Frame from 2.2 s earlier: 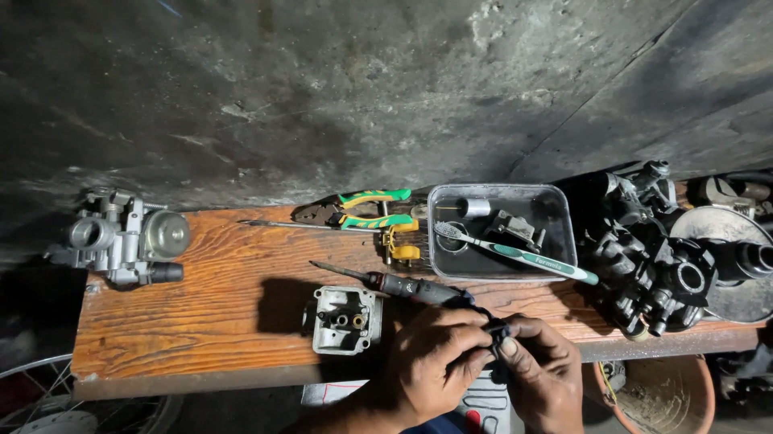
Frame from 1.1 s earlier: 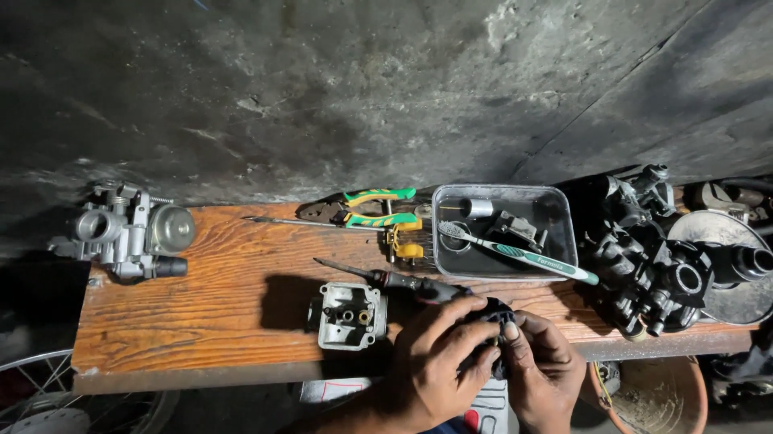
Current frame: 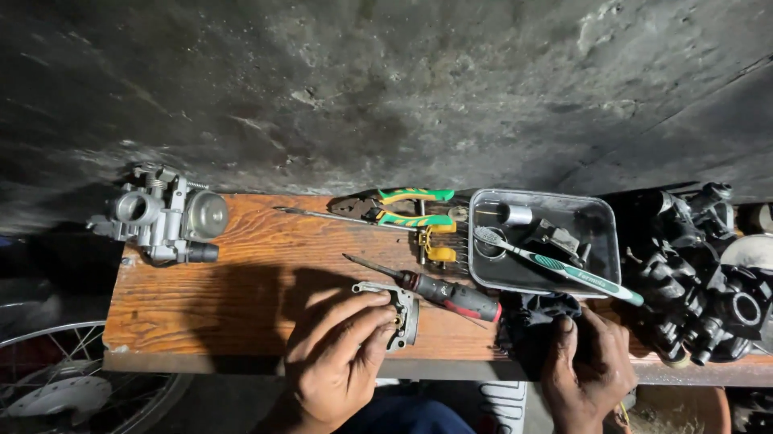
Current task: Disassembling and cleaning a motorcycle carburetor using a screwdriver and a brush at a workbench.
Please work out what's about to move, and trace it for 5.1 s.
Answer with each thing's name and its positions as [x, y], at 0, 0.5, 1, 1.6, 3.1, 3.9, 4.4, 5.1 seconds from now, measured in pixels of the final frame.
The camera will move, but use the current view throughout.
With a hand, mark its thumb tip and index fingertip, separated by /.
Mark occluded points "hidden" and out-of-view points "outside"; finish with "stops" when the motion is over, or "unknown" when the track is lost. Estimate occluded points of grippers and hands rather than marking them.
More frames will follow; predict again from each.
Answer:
small brass jet: [396, 319] [380, 317] [367, 319] hidden [380, 318] [371, 320] stops
left hand: [386, 327]/[391, 311] [368, 323]/[374, 305] [355, 327]/[363, 306] [364, 324]/[375, 307] [362, 321]/[374, 312] [372, 327]/[364, 313] [369, 332]/[367, 309] [377, 327]/[368, 300]

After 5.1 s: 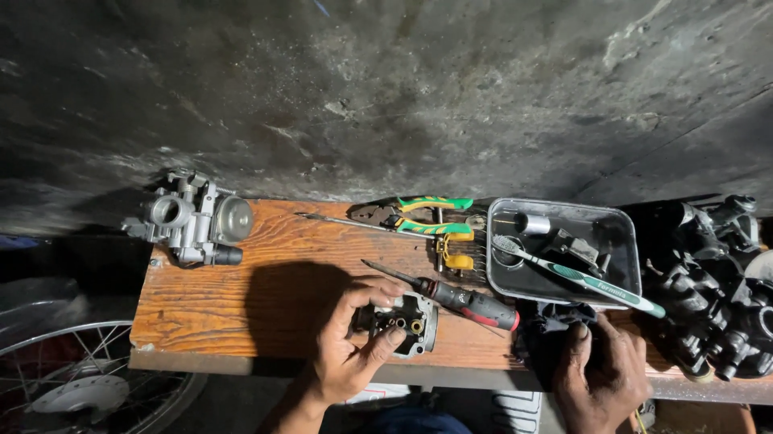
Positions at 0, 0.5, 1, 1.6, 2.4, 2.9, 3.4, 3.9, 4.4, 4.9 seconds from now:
left hand: [398, 331]/[389, 304] [390, 327]/[395, 318] [389, 328]/[392, 316] [392, 332]/[387, 312] [392, 334]/[386, 303] [383, 324]/[396, 317] [388, 325]/[391, 318] [382, 326]/[393, 318] [385, 321]/[395, 316] [390, 328]/[388, 315]

